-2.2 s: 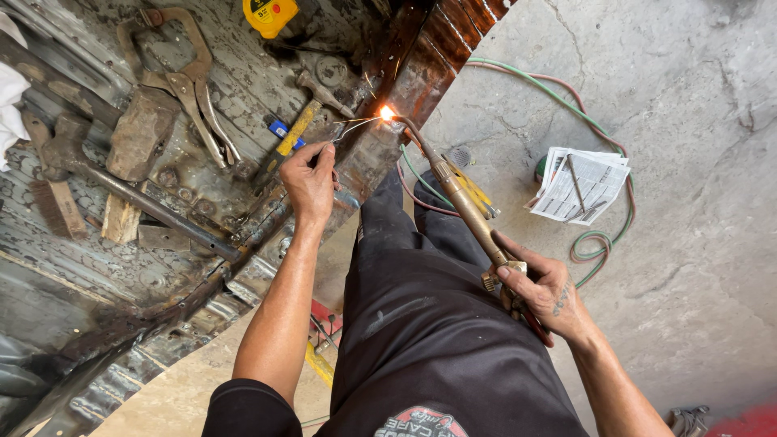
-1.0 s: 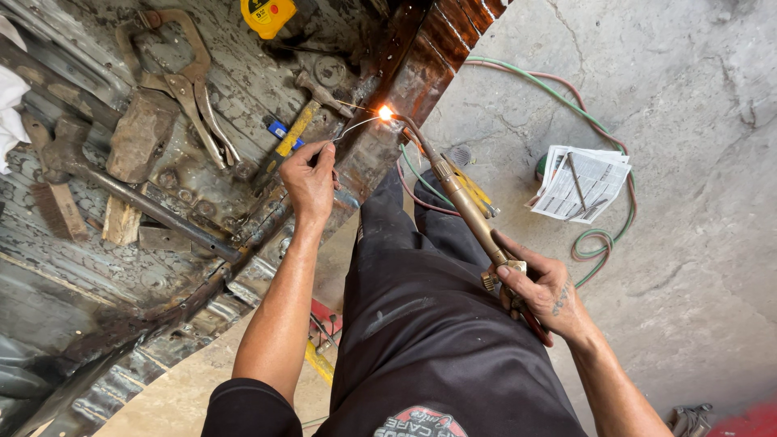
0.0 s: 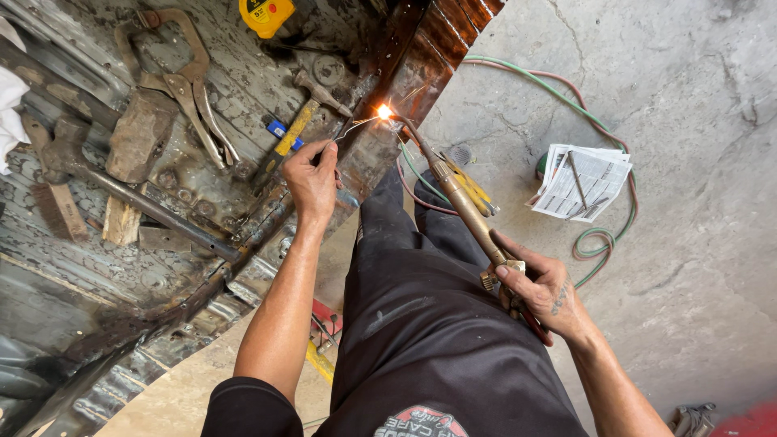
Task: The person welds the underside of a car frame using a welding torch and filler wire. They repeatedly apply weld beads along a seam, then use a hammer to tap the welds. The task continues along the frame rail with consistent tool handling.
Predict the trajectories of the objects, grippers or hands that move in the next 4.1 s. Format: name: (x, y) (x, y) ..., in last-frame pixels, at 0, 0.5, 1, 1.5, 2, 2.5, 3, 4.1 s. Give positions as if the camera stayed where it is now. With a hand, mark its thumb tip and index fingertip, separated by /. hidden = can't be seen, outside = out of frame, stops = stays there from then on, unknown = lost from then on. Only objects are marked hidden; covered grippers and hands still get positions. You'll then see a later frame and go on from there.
brass welding torch: (463, 205) (463, 205) (462, 204) (462, 205) (464, 205) (575, 212) (572, 225) (574, 221)
thin bent filler wire: (356, 125) (357, 124) (356, 124) (357, 124) (356, 123) (233, 88) (223, 96) (223, 96)
small yellow-handled hammer: (297, 125) (297, 125) (297, 125) (297, 125) (297, 125) (297, 125) (299, 118) (350, 136)
left hand: (334, 145)/(337, 142) (335, 143)/(338, 140) (335, 143)/(339, 141) (336, 143)/(340, 142) (334, 141)/(338, 140) (236, 107)/(210, 89) (302, 124)/(291, 117) (347, 142)/(342, 136)
right hand: (499, 269)/(495, 235) (499, 269)/(494, 234) (499, 271)/(494, 236) (498, 270)/(494, 236) (501, 272)/(498, 236) (590, 284)/(593, 250) (584, 288)/(584, 255) (584, 285)/(587, 252)

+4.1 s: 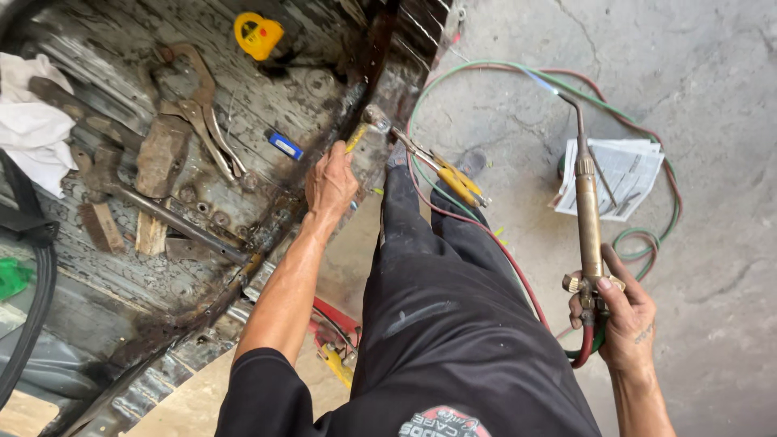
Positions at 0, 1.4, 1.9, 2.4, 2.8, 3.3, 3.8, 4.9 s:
brass welding torch: (588, 214) (611, 207) (641, 229) (628, 246) (577, 219) (506, 191) (504, 190) (561, 166)
thin bent filler wire: (229, 119) (229, 119) (229, 119) (235, 123) (309, 165) (364, 160) (385, 153) (329, 162)
small yellow-handled hammer: (350, 144) (334, 138) (303, 135) stops
left hand: (351, 152)/(347, 146) (345, 136)/(337, 122) (262, 143)/(259, 139) (282, 150)/(277, 156) (347, 190)/(344, 184) (381, 194)/(386, 193) (379, 187)/(385, 186) (344, 195)/(343, 189)
right hand: (603, 280)/(606, 246) (623, 283)/(627, 247) (662, 316)/(671, 277) (678, 355)/(678, 304) (629, 319)/(627, 264) (546, 255)/(545, 212) (543, 250)/(543, 210) (613, 253)/(609, 199)

